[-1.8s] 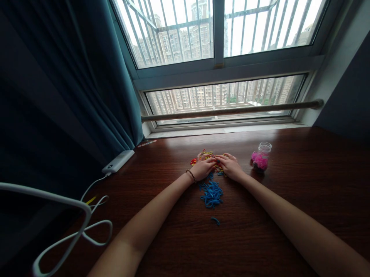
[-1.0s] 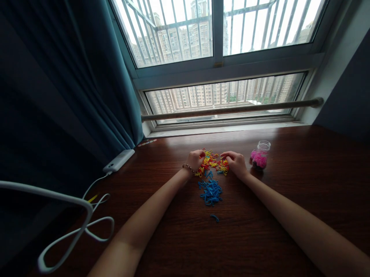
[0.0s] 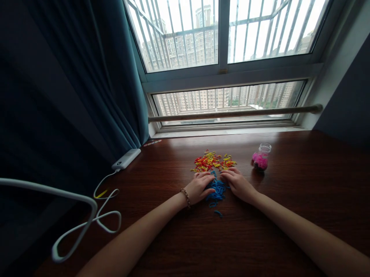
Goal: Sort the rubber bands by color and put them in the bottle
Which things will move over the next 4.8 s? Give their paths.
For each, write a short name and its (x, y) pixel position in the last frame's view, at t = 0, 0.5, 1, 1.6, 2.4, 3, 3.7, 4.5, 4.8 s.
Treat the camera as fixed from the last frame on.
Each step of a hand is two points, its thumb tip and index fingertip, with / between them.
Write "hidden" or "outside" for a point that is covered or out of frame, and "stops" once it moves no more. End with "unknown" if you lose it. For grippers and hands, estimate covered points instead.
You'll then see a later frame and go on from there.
clear plastic bottle: (263, 157) (263, 157) (263, 157) (263, 157) (263, 156) (251, 183) (250, 184) (242, 198) (240, 198)
bunch of blue rubber bands: (216, 190) (216, 190) (214, 192) (213, 193) (218, 188) (220, 188) (220, 190) (224, 193) (223, 193)
left hand: (215, 192)/(217, 179) (214, 190)/(216, 176) (213, 190)/(217, 181) (216, 203)/(214, 185) (215, 202)/(216, 183) (212, 190)/(215, 189) (210, 183)/(212, 182) (224, 193)/(224, 192) (222, 194)/(219, 189)
right hand: (227, 180)/(219, 177) (230, 181)/(221, 181) (221, 192)/(214, 179) (214, 213)/(210, 184) (253, 157)/(273, 146) (252, 190)/(247, 172) (252, 192)/(248, 175) (243, 204)/(238, 189) (241, 206)/(237, 191)

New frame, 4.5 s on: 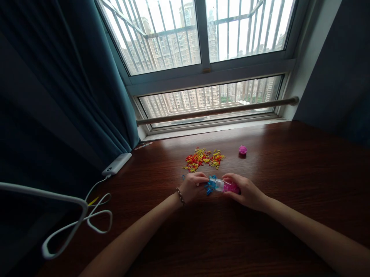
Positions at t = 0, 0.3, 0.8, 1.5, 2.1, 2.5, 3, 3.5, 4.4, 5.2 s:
clear plastic bottle: (227, 187) (226, 188) (227, 187) (227, 184) (213, 179) (187, 168) (189, 172) (193, 177) (194, 177) (185, 169)
bunch of blue rubber bands: (211, 185) (210, 185) (211, 185) (208, 184) (204, 188) (207, 184) (206, 185) (207, 182) (207, 181) (206, 184)
left hand: (211, 185)/(211, 185) (210, 186)/(208, 182) (209, 185)/(207, 176) (204, 178)/(203, 169) (219, 199)/(218, 184) (189, 181)/(186, 170) (188, 183)/(186, 171) (190, 186)/(190, 173) (191, 187)/(191, 174) (187, 181)/(185, 170)
right hand: (228, 193)/(224, 180) (226, 194)/(222, 182) (226, 193)/(223, 181) (227, 191)/(224, 179) (217, 187)/(214, 172) (206, 194)/(203, 181) (211, 181)/(208, 184) (205, 167)/(207, 164) (208, 167)/(204, 169) (206, 188)/(203, 186)

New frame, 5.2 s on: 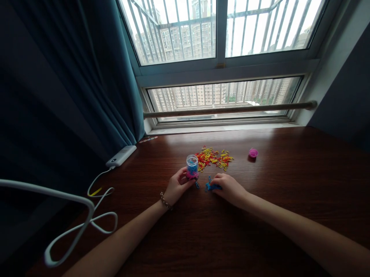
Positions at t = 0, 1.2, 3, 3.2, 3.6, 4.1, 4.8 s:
clear plastic bottle: (193, 168) (201, 178) (199, 172) (209, 174) (241, 172) (244, 175) (245, 175)
bunch of blue rubber bands: (213, 186) (218, 184) (223, 189) (223, 189) (223, 189) (223, 187) (226, 189)
left hand: (195, 181)/(193, 169) (198, 187)/(198, 172) (201, 188)/(201, 177) (209, 191)/(209, 180) (211, 191)/(204, 173) (213, 195)/(214, 179) (215, 188)/(221, 180)
right hand: (214, 191)/(210, 188) (218, 171)/(217, 171) unknown

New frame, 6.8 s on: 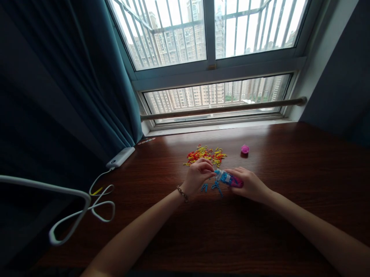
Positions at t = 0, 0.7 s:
clear plastic bottle: (229, 179) (233, 173)
left hand: (218, 174)/(214, 173) (210, 182)/(213, 165)

